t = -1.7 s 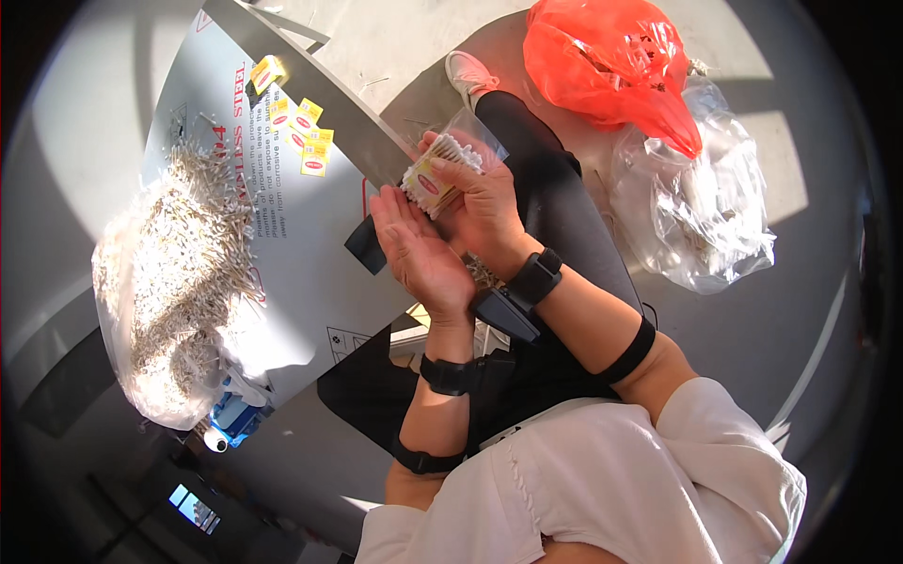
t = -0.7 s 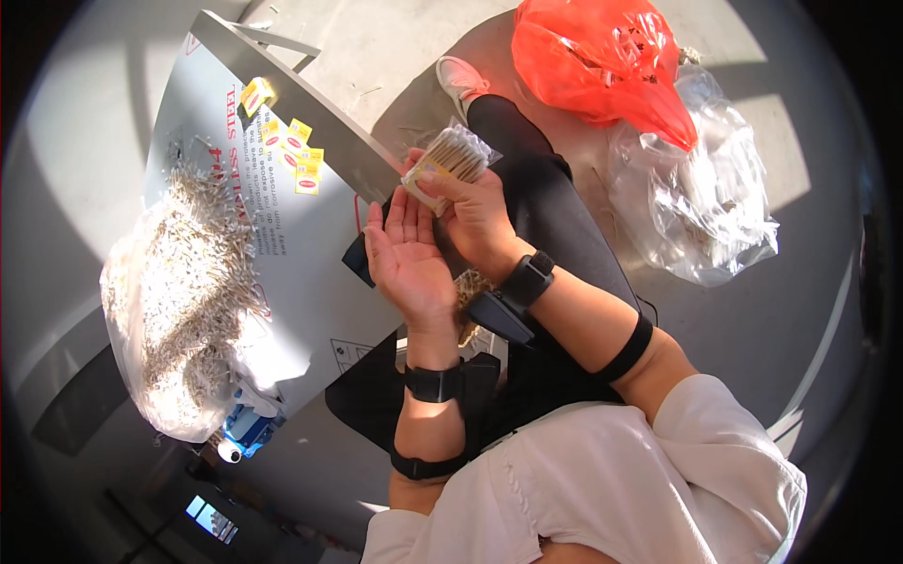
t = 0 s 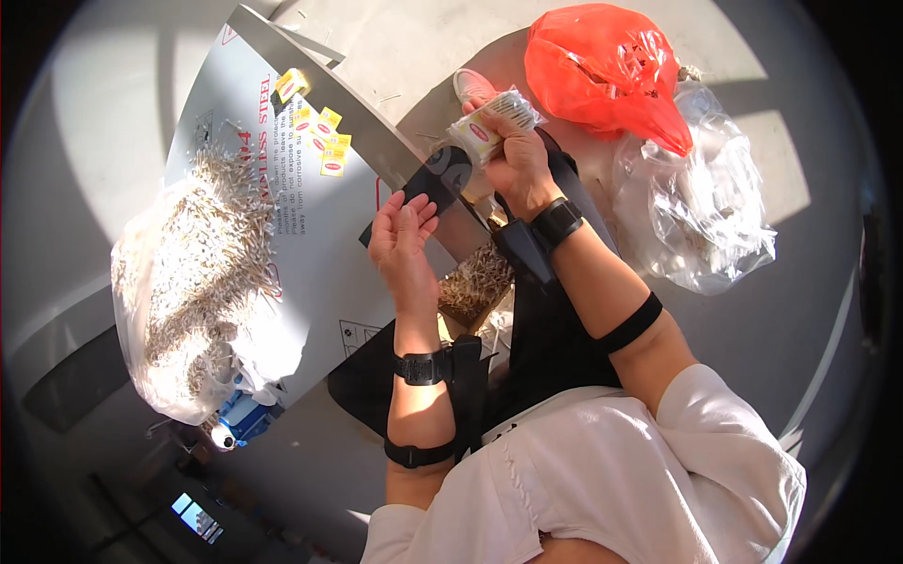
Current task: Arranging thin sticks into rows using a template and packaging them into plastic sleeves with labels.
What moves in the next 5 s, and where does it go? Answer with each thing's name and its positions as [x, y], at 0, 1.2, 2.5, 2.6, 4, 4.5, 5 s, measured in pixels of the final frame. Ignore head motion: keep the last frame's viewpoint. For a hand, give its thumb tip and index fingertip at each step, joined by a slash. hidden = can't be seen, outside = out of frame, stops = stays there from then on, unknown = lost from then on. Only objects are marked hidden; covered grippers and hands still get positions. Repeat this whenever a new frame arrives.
clear sleeve of cotton swabs with yellow label: [492, 124] [399, 289] [388, 301] [388, 303] [380, 300] [377, 289] [378, 284]
left hand: [403, 205]/[403, 192] [388, 298]/[385, 299] [371, 298]/[367, 307] [370, 298]/[367, 307] [359, 302]/[360, 300] [363, 293]/[356, 288] [368, 282]/[365, 282]
right hand: [480, 108]/[482, 97] [408, 283]/[398, 275] [383, 292]/[388, 291] [382, 289]/[387, 288] [375, 295]/[374, 289] [381, 278]/[380, 275] [381, 277]/[379, 269]

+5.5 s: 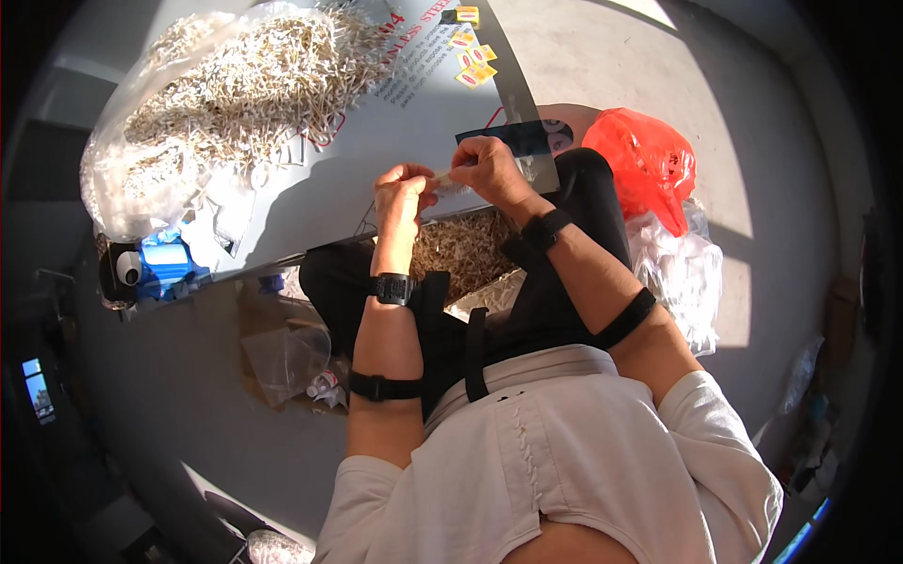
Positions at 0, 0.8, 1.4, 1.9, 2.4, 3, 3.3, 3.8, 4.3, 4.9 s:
clear sleeve of cotton swabs with yellow label: [446, 185] [441, 179] [444, 183] [482, 188] [475, 176] [475, 176] [462, 176] [461, 177] [458, 182] [459, 188]
left hand: [428, 177]/[430, 172] [417, 172]/[418, 168] [419, 177]/[424, 169] [454, 203]/[461, 192] [456, 203]/[451, 197] [460, 193]/[455, 193] [443, 192]/[438, 192] [441, 186]/[438, 192] [441, 179]/[437, 182] [424, 175]/[433, 188]
right hand: [454, 172]/[457, 167] [448, 176]/[452, 166] [451, 178]/[458, 169] [495, 131]/[465, 162] [499, 127]/[488, 123] [499, 128]/[491, 122] [488, 137]/[471, 132] [481, 148]/[463, 149] [481, 146]/[461, 161] [471, 156]/[475, 173]

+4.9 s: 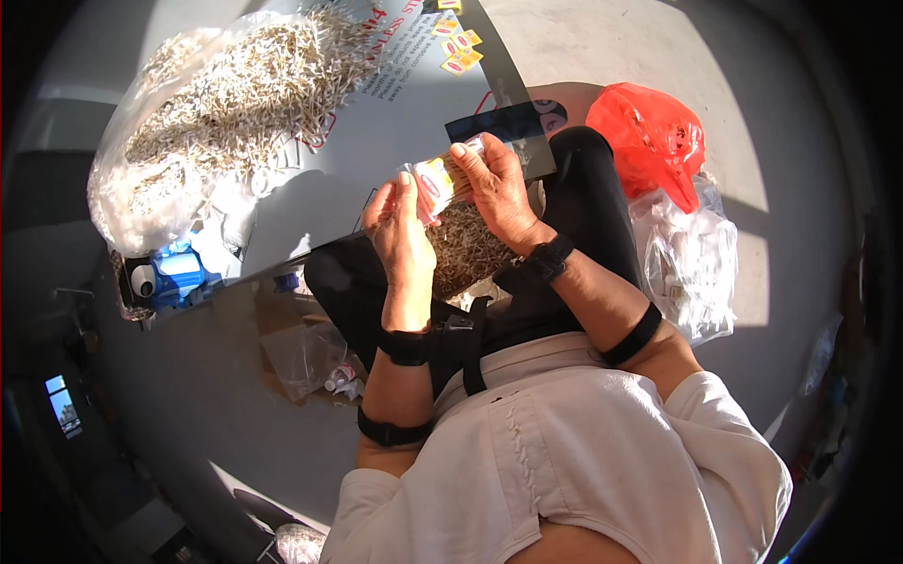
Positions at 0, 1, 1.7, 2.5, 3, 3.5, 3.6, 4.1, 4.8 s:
clear sleeve of cotton swabs with yellow label: [443, 179] [443, 179] [435, 174] [444, 170] [438, 168] [454, 164] [453, 167] [454, 170] [432, 156]
left hand: [406, 170]/[417, 182] [420, 172]/[419, 170] [443, 174]/[433, 176] [426, 157]/[439, 165] [446, 160]/[440, 158] [440, 157]/[426, 172] [439, 154]/[424, 176] [452, 156]/[442, 164] [457, 159]/[438, 151]
right hand: [452, 146]/[460, 163] [465, 141]/[472, 168] [465, 140]/[461, 164] [475, 140]/[464, 169] [478, 140]/[466, 168] [486, 132]/[472, 166] [486, 133]/[470, 165] [472, 140]/[456, 159] [467, 136]/[420, 143]

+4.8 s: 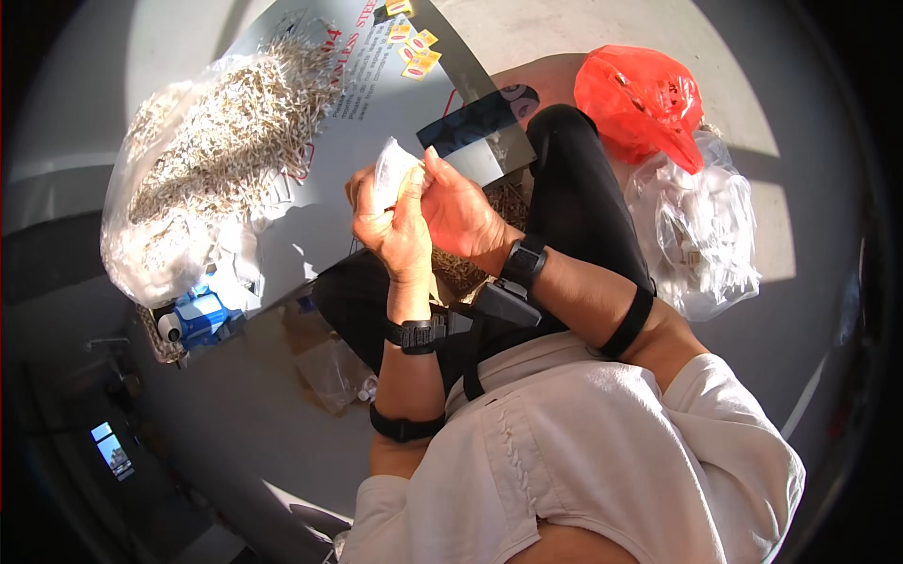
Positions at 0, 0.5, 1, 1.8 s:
clear sleeve of cotton swabs with yellow label: [399, 173] [370, 182] [401, 167] [403, 162]
left hand: [423, 172]/[404, 167] [411, 168]/[389, 150] [376, 174]/[372, 147] [405, 169]/[379, 160]
right hand: [431, 145]/[387, 162] [418, 154]/[381, 161] [433, 134]/[394, 144] [433, 134]/[410, 138]

